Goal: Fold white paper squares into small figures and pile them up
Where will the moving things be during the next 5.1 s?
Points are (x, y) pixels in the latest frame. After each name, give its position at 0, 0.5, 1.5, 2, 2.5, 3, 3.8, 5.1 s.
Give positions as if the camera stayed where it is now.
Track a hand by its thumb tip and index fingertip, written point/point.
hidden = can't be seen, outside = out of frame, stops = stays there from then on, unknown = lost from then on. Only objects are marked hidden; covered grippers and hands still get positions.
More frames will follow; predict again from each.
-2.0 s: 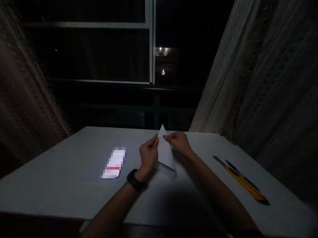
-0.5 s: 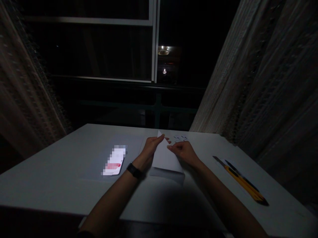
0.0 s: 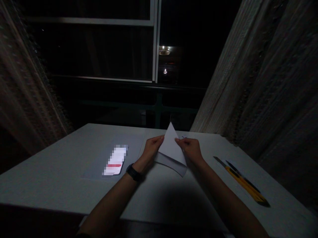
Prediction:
white paper sheet: (171, 150) (170, 149) (169, 153) (168, 154) (168, 154) (168, 156) (166, 156) (163, 154)
left hand: (165, 137)/(168, 137) (164, 140)/(164, 135) (162, 139)/(162, 134) (161, 140)/(160, 135) (162, 140)/(161, 136) (162, 139)/(160, 136) (159, 139)/(158, 136) (155, 138)/(153, 136)
right hand: (176, 140)/(176, 146) (175, 140)/(174, 145) (173, 143)/(172, 149) (172, 144)/(173, 151) (174, 148)/(176, 156) (174, 150)/(176, 158) (173, 151)/(177, 160) (173, 152)/(178, 163)

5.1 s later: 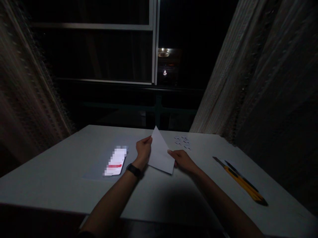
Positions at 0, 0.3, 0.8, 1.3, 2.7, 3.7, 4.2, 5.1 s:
white paper sheet: (160, 154) (160, 154) (164, 158) (167, 167) (163, 174) (169, 161) (169, 160) (168, 165)
left hand: (153, 139)/(151, 136) (152, 138)/(150, 136) (158, 141)/(157, 138) (169, 147)/(169, 149) (166, 145)/(166, 148) (168, 147)/(167, 143) (166, 146)/(167, 141) (167, 148)/(170, 143)
right hand: (169, 151)/(174, 163) (168, 153)/(173, 160) (175, 145)/(174, 153) (171, 152)/(175, 158) (167, 160)/(170, 163) (172, 150)/(170, 151) (172, 149)/(170, 151) (176, 146)/(177, 149)

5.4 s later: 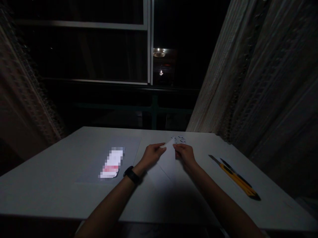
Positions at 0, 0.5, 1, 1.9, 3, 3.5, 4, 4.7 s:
white paper sheet: (165, 167) (159, 174) (164, 167) (164, 168) (161, 171) (156, 177) (157, 177) (156, 174)
left hand: (166, 149)/(166, 144) (166, 148)/(164, 151) (163, 148)/(163, 144) (163, 148)/(164, 145) (164, 154)/(165, 152) (168, 157)/(169, 154) (168, 159)/(169, 157) (163, 149)/(163, 146)
right hand: (174, 145)/(174, 149) (164, 155)/(166, 158) (169, 149)/(168, 151) (168, 150)/(167, 151) (175, 149)/(179, 150) (168, 156)/(172, 157) (172, 159)/(169, 151) (169, 151)/(169, 150)

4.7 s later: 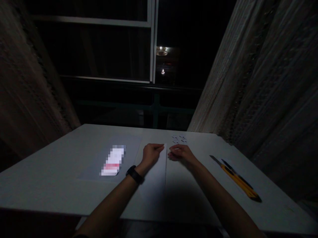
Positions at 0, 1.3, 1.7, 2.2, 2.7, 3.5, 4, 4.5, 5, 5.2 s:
white paper sheet: (157, 173) (167, 172) (167, 170) (161, 167) (161, 164) (174, 173) (187, 175) (193, 174) (185, 176) (184, 176)
left hand: (164, 148)/(164, 145) (165, 145)/(167, 148) (163, 143)/(166, 146) (157, 138)/(158, 140) (154, 138)/(155, 140) (169, 163)/(168, 162) (167, 165)/(166, 166) (163, 152)/(164, 155) (172, 164)/(171, 165) (169, 163)/(168, 163)
right hand: (171, 151)/(170, 149) (167, 154)/(170, 159) (167, 154)/(171, 159) (169, 157)/(171, 161) (182, 161)/(180, 163) (173, 162)/(171, 164) (178, 160)/(178, 162) (185, 159)/(184, 161) (177, 162)/(175, 164) (180, 162)/(178, 164)

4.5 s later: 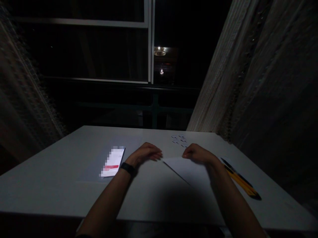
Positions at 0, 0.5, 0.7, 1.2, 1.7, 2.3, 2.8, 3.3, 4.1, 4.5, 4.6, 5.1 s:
white paper sheet: (191, 173) (184, 174) (183, 175) (179, 174) (183, 174) (184, 179) (176, 173) (173, 138) (172, 151) (172, 155) (173, 157) (175, 158)
left hand: (162, 151)/(163, 154) (171, 163)/(170, 164) (168, 162)/(167, 162) (164, 162)/(164, 162) (164, 160)/(163, 161) (176, 166)/(173, 166) (167, 165)/(162, 166) (162, 143)/(163, 145) (163, 147)/(160, 153) (165, 153)/(164, 155) stops
right hand: (183, 157)/(182, 159) (175, 161)/(174, 163) (179, 161)/(177, 163) (196, 163)/(194, 166) (181, 165)/(185, 167) (184, 170)/(185, 171) (193, 161)/(195, 164) (185, 144)/(180, 142) (179, 153)/(178, 145) (178, 154)/(176, 150) (179, 156)/(177, 152) (181, 158)/(176, 150)

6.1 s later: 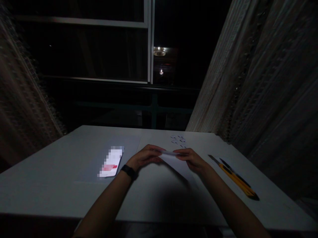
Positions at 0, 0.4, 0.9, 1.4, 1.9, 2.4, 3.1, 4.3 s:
white paper sheet: (178, 163) (170, 156) (160, 150) (167, 145) (162, 141) (164, 142) stops
left hand: (162, 155)/(164, 152) (160, 141)/(164, 143) (161, 143)/(160, 145) (163, 146)/(164, 145) (160, 142)/(160, 141) (161, 144)/(161, 142) (161, 144)/(162, 142) (164, 143)/(162, 146)
right hand: (178, 160)/(174, 153) (178, 152)/(175, 144) (172, 161)/(164, 149) (171, 147)/(170, 134) (161, 136)/(161, 138) (161, 138)/(163, 140) (164, 136)/(162, 136) (167, 133)/(163, 134)

